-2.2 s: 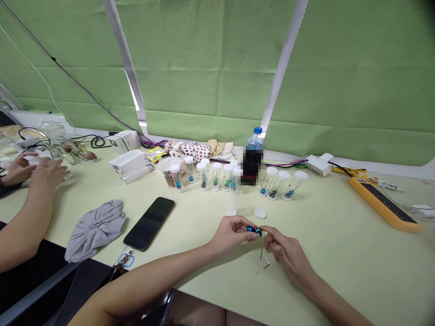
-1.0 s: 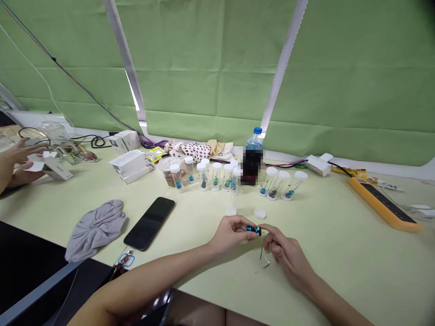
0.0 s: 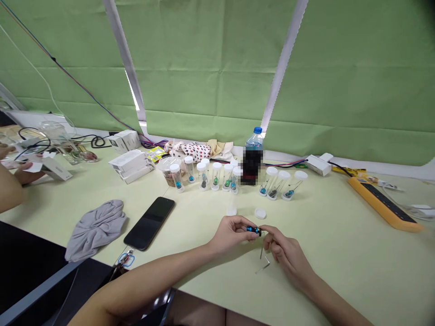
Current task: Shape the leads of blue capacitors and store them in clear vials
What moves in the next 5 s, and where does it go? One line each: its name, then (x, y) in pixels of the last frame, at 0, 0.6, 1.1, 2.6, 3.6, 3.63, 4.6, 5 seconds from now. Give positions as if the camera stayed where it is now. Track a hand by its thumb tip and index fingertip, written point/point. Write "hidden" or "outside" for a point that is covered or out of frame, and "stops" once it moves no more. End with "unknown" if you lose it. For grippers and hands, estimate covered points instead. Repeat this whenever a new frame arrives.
blue cylindrical component with bent wire lead: (254, 230) (253, 229) (253, 229) (254, 235) (247, 222) (247, 222) (255, 236) (257, 241)
left hand: (260, 238)/(258, 229) (259, 237)/(258, 229) (260, 238)/(258, 229) (262, 243)/(260, 235) (254, 228)/(255, 218) (254, 228)/(255, 220) (261, 246)/(260, 240) (263, 251)/(262, 244)
right hand: (275, 245)/(261, 229) (275, 244)/(260, 228) (275, 244)/(260, 228) (264, 240)/(259, 237) (266, 232)/(260, 233) (265, 233)/(260, 233) (288, 229)/(283, 229) (290, 232)/(282, 232)

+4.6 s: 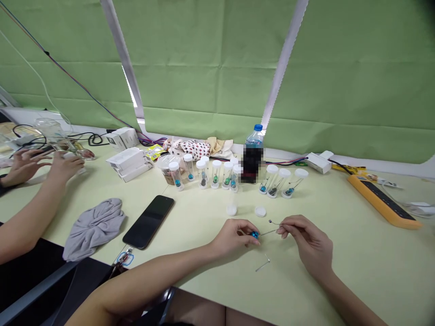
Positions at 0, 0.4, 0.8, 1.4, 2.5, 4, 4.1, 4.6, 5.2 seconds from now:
blue cylindrical component with bent wire lead: (255, 235) (257, 240) (257, 239) (256, 240) (249, 220) stops
small silver L-shaped hex key: (264, 264) (264, 264) (264, 264) (264, 264) (261, 244) (260, 237) (259, 237) (259, 235) (263, 229)
left hand: (262, 244)/(260, 238) (263, 249)/(263, 243) (263, 249)/(264, 240) (264, 251)/(262, 242) (253, 224)/(253, 220) (255, 229)/(255, 225) (255, 227)/(255, 224) (254, 225)/(253, 223) (252, 224)/(254, 218)
right hand: (289, 227)/(283, 227) (290, 230)/(283, 231) (288, 234)/(280, 234) (279, 236)/(273, 231) (267, 242)/(267, 248) (266, 240)/(265, 245) (266, 240)/(264, 244) (267, 240)/(263, 243) (272, 235)/(268, 237)

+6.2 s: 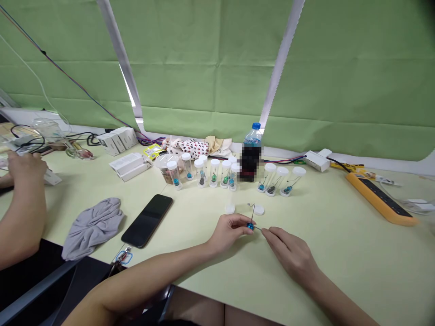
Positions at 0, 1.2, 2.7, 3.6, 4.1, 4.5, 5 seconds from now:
right hand: (274, 240)/(262, 234) (267, 234)/(260, 238) (269, 236)/(267, 239) (275, 240)/(262, 236) (276, 238)/(263, 234) (266, 235)/(259, 236) (269, 237)/(257, 228)

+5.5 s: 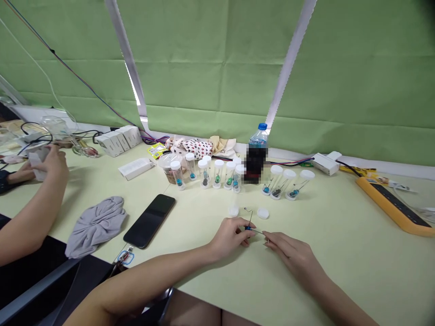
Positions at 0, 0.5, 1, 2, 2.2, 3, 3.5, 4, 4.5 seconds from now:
left hand: (256, 233)/(256, 233) (257, 235)/(258, 239) (258, 233)/(256, 236) (260, 238)/(258, 242) (259, 234)/(256, 236) (258, 235)/(258, 236) (257, 234)/(257, 236) (259, 236)/(259, 239) (261, 238)/(258, 240)

